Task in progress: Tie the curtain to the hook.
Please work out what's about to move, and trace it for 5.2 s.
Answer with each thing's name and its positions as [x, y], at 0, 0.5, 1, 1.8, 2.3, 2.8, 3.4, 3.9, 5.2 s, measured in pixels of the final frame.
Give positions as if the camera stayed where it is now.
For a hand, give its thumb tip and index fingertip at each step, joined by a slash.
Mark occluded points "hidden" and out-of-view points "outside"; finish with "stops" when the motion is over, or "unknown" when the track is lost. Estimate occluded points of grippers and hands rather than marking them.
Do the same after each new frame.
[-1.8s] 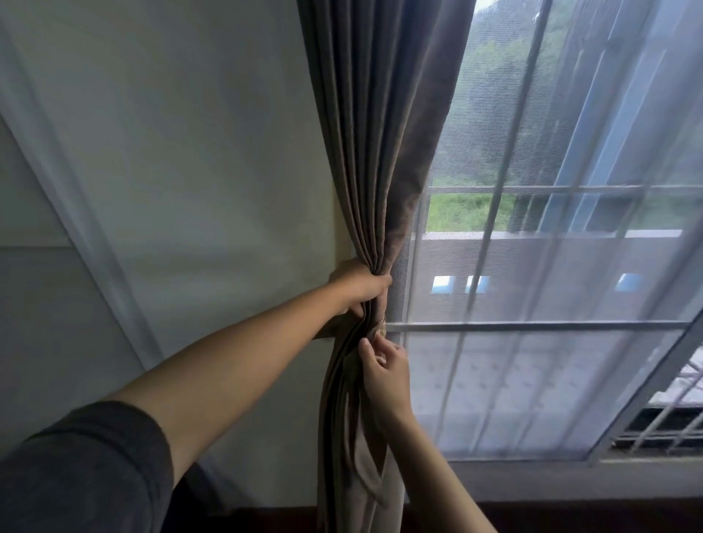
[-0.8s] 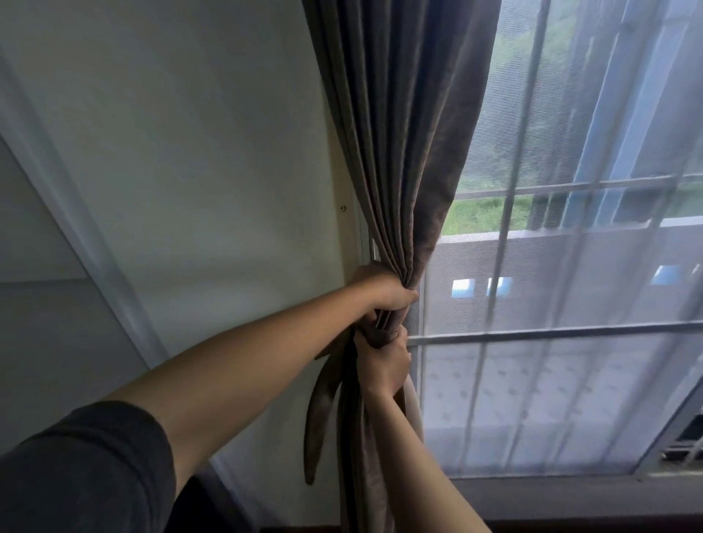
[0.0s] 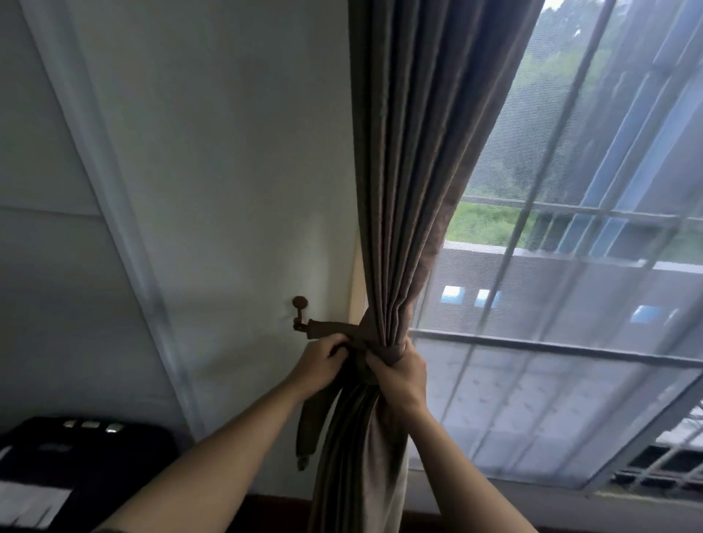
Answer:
brown fabric tieback: [373, 345] [381, 345] [383, 343] [383, 360] [380, 365] [381, 373] [388, 371] [386, 370] [373, 339]
left hand: [346, 347]/[357, 343] [352, 346]/[362, 345] [354, 334]/[359, 337] [373, 337]/[393, 341] [372, 339]/[391, 346] [350, 347]/[364, 355] [358, 343]/[368, 343] [360, 347]/[370, 353] [379, 360]/[370, 359]
right hand: [371, 357]/[378, 341] [370, 344]/[380, 336] [373, 349]/[377, 334] [386, 365]/[375, 348] [400, 365]/[378, 351] [396, 369]/[388, 370] [395, 370]/[380, 353] [406, 354]/[396, 355] [385, 321]/[397, 309]

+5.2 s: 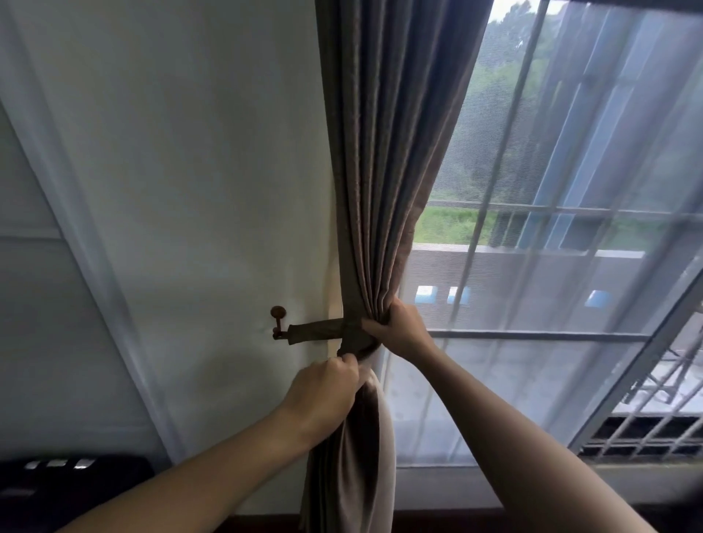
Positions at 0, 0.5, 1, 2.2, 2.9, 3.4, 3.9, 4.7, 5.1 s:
brown pleated curtain: [373, 258] [367, 267] [365, 268] [355, 272] [351, 287] [342, 286] [338, 290] stops
brown fabric tieback: [354, 339] [336, 365] [323, 358] [318, 350] [329, 344] stops
left hand: [361, 359]/[352, 359] [313, 356]/[307, 352] [262, 345]/[271, 341] [280, 336]/[279, 335] [318, 394]/[315, 396] [326, 401]/[320, 401] [332, 394]/[319, 370] [336, 384]/[322, 376] [331, 385]/[318, 384]
right hand: [364, 321]/[374, 310] [355, 331]/[358, 319] [347, 327]/[360, 311] [330, 319]/[351, 298] [351, 389]/[349, 371] [357, 376]/[354, 357] [360, 378]/[358, 377] [351, 382]/[351, 374] [343, 403]/[363, 385]

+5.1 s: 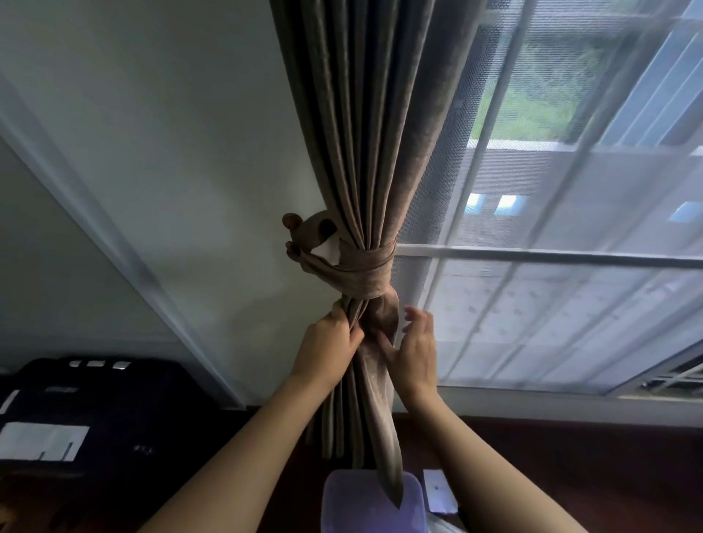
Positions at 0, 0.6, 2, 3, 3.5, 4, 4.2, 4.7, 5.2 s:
brown pleated curtain: [366, 198] [369, 201] [378, 196] [351, 187] [358, 189] [379, 193] [371, 199] [384, 200] [392, 186]
left hand: [357, 316]/[341, 313] [361, 321]/[343, 315] [340, 344]/[332, 316] [352, 343]/[323, 317] [348, 367]/[334, 323] [349, 357]/[333, 328] [337, 353]/[336, 322] [333, 342]/[321, 351] [315, 353]/[303, 363]
right hand: [371, 335]/[397, 315] [395, 349]/[400, 355] [397, 317]/[399, 298] [356, 374]/[342, 360] [348, 380]/[364, 328] [386, 365]/[386, 325] [369, 356]/[379, 328] [382, 320]/[392, 331] [383, 361]/[390, 356]

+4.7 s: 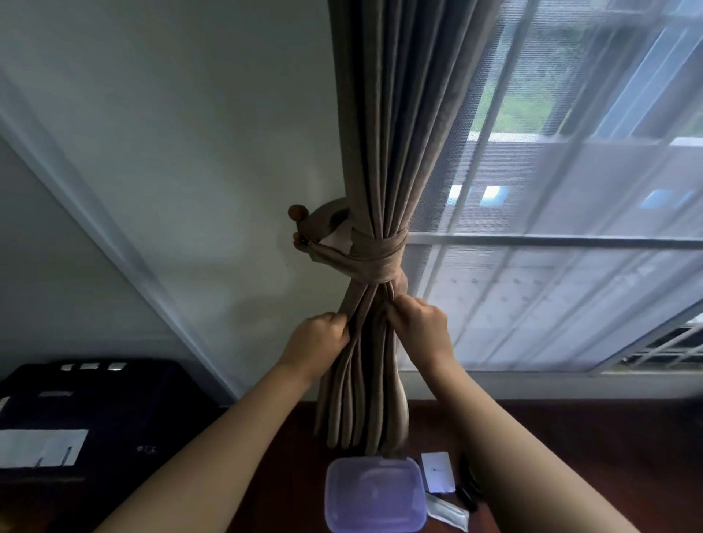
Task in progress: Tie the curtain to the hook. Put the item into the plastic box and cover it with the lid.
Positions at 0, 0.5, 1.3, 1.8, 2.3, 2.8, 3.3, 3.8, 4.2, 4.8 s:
brown pleated curtain: [382, 192] [390, 177] [355, 422] stops
translucent purple lid: [375, 495] [375, 495] [375, 495] [377, 500] [367, 520] outside outside outside outside outside
translucent purple plastic box: [375, 495] [375, 495] [375, 495] [376, 502] [365, 521] outside outside outside outside outside
left hand: [345, 331]/[334, 340] [329, 342]/[317, 352] [366, 514]/[350, 508] [336, 500]/[325, 504] [329, 512]/[320, 520] outside outside/[402, 531] outside outside outside/[407, 526]
right hand: [392, 308]/[402, 318] [395, 347]/[400, 342] [450, 506]/[459, 494] [409, 492]/[423, 487] [409, 512]/[416, 500] outside outside outside outside [456, 519]/[448, 502]

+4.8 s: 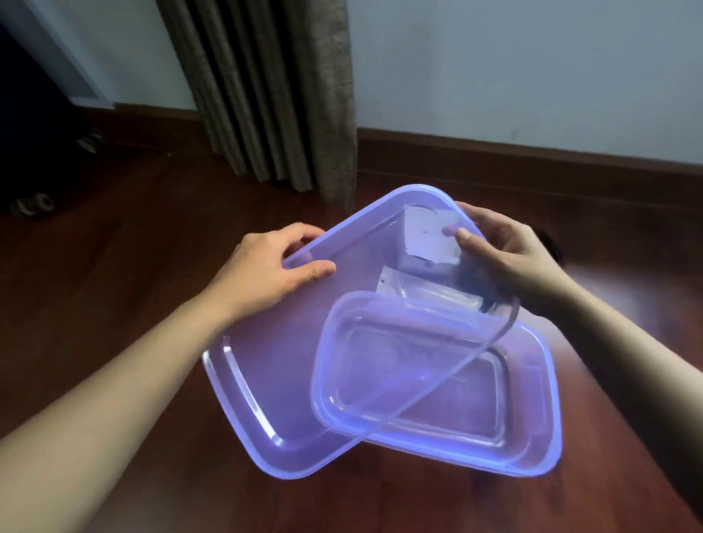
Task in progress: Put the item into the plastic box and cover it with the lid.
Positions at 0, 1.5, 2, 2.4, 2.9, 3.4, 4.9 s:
translucent purple lid: [351, 330] [318, 306] stops
small white cardboard box: [428, 238] [428, 238] [428, 238] [431, 238] [454, 242] [375, 348] [428, 353]
coiled black belt: [548, 247] [548, 247] [548, 247] [548, 247] [548, 247] [548, 247] [527, 253]
left hand: [335, 264]/[332, 236] [278, 266]/[263, 246] [459, 258]/[438, 212] [458, 265]/[441, 224] [474, 299]/[455, 234] [395, 394]/[375, 346] [499, 233]/[488, 229]
right hand: [453, 236]/[442, 212] [309, 269]/[320, 237] [497, 333]/[514, 309] [499, 356]/[523, 325] [496, 353]/[521, 324] [497, 350]/[520, 323] [538, 349]/[527, 334]

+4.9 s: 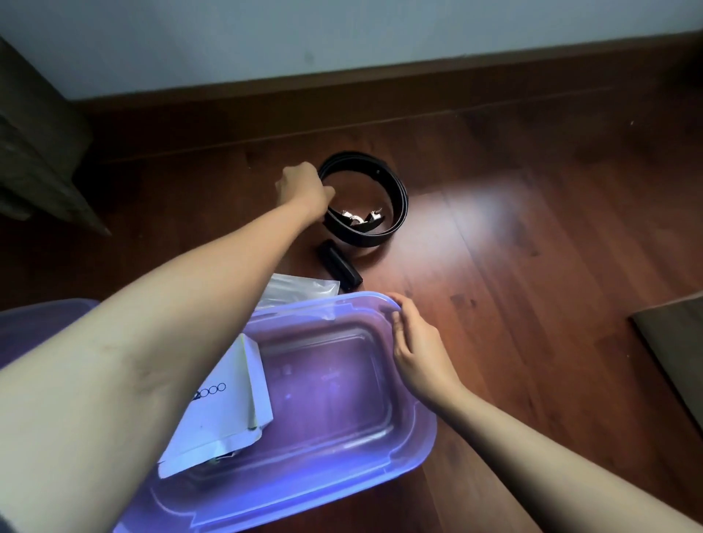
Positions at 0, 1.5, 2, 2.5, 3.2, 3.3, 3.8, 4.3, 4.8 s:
coiled black belt: [361, 199] [340, 380] stops
small black cylinder: [339, 265] [339, 265] [348, 266] [364, 321] [352, 378] [336, 373] stops
silvery plastic packet: [299, 290] [299, 290] [299, 290] [299, 290] [299, 290] [299, 290] [283, 281] [275, 416] [268, 488]
left hand: [324, 186]/[314, 184] [328, 319]/[295, 321] [345, 263]/[353, 251] [371, 322]/[359, 314] [354, 372]/[350, 361] [357, 344]/[350, 337] [266, 279]/[269, 264] [262, 441]/[263, 398] [257, 516]/[287, 466]

